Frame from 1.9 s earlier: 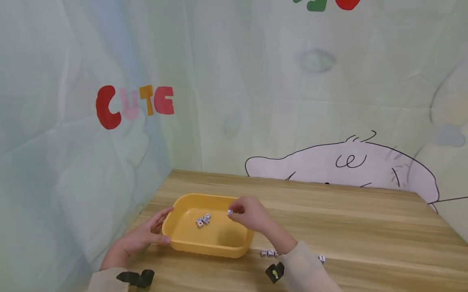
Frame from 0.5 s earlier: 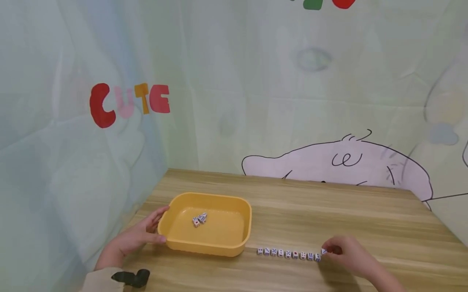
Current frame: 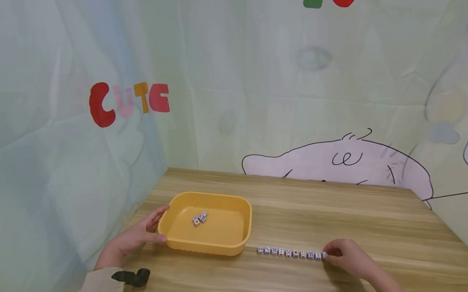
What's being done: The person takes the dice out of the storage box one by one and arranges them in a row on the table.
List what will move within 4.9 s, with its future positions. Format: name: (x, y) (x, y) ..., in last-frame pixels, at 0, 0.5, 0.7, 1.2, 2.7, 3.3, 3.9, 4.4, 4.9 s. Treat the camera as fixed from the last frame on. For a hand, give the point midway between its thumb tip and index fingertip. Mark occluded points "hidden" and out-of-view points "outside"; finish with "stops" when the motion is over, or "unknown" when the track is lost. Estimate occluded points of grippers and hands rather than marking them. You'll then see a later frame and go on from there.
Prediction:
right hand: (313, 255) (313, 256) (313, 250) (287, 223) (193, 209) (194, 212) (194, 216) stops

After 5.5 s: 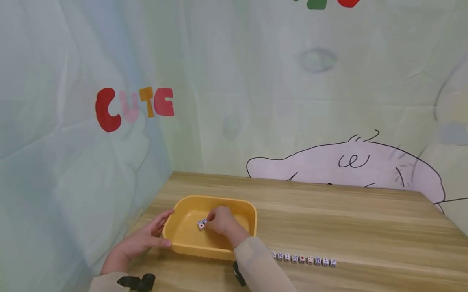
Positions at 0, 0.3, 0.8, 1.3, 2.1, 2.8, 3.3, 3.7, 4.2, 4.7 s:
small white die: (207, 222) (207, 222) (207, 215) (217, 205) (278, 217) (331, 243) (340, 256) (339, 262) stops
right hand: (199, 223) (199, 222) (198, 213) (208, 204) (266, 218) (317, 243) (328, 255) (327, 261) (327, 254) (297, 222)

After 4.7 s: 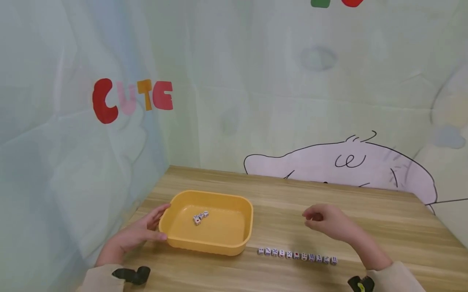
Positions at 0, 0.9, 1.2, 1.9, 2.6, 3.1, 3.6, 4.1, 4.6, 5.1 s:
small white die with red dot on top: (197, 221) (197, 221) (197, 221) (197, 221) (197, 221) (198, 222) (198, 221) (198, 219) (202, 213) (217, 211)
right hand: (293, 219) (229, 207) (214, 209) (189, 212) (189, 218) (189, 221) (190, 223) (189, 221) (194, 213) (208, 211)

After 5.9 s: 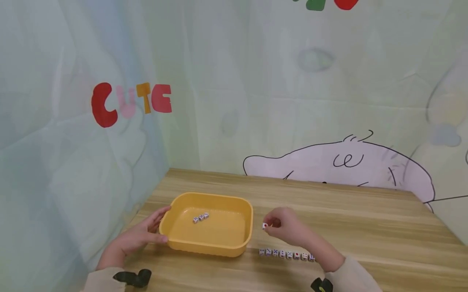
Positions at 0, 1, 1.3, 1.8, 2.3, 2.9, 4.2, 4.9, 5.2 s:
small white die with red dot on top: (265, 225) (335, 245) (342, 253) (343, 259) stops
right hand: (255, 226) (321, 246) (330, 252) (330, 258) (327, 243) (280, 217) (204, 210) (196, 211) (196, 212)

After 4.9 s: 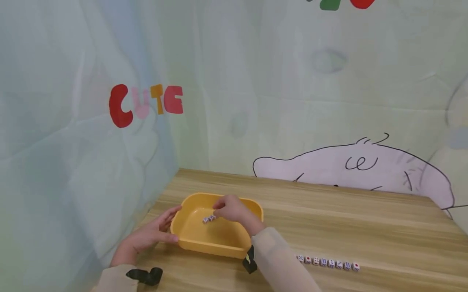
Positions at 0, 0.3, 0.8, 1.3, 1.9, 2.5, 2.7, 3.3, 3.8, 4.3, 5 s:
small white die: (216, 216) (216, 216) (216, 216) (216, 216) (216, 219) (217, 213) (223, 210) (254, 212) (306, 223) (349, 238) (365, 261)
right hand: (206, 210) (207, 211) (208, 212) (207, 215) (207, 220) (209, 213) (214, 209) (243, 211) (294, 223) (336, 237) (352, 258)

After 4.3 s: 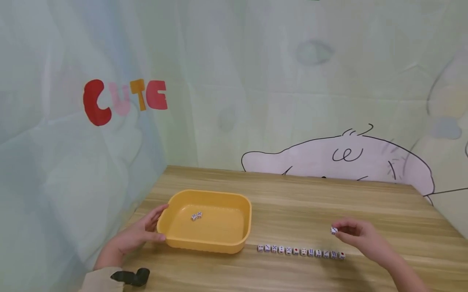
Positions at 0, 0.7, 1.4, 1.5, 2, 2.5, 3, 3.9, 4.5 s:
small white die: (334, 230) (350, 251) (350, 255) stops
right hand: (323, 229) (339, 249) (338, 254) (338, 253) (324, 230) (278, 213) (236, 204) (190, 201) (189, 207)

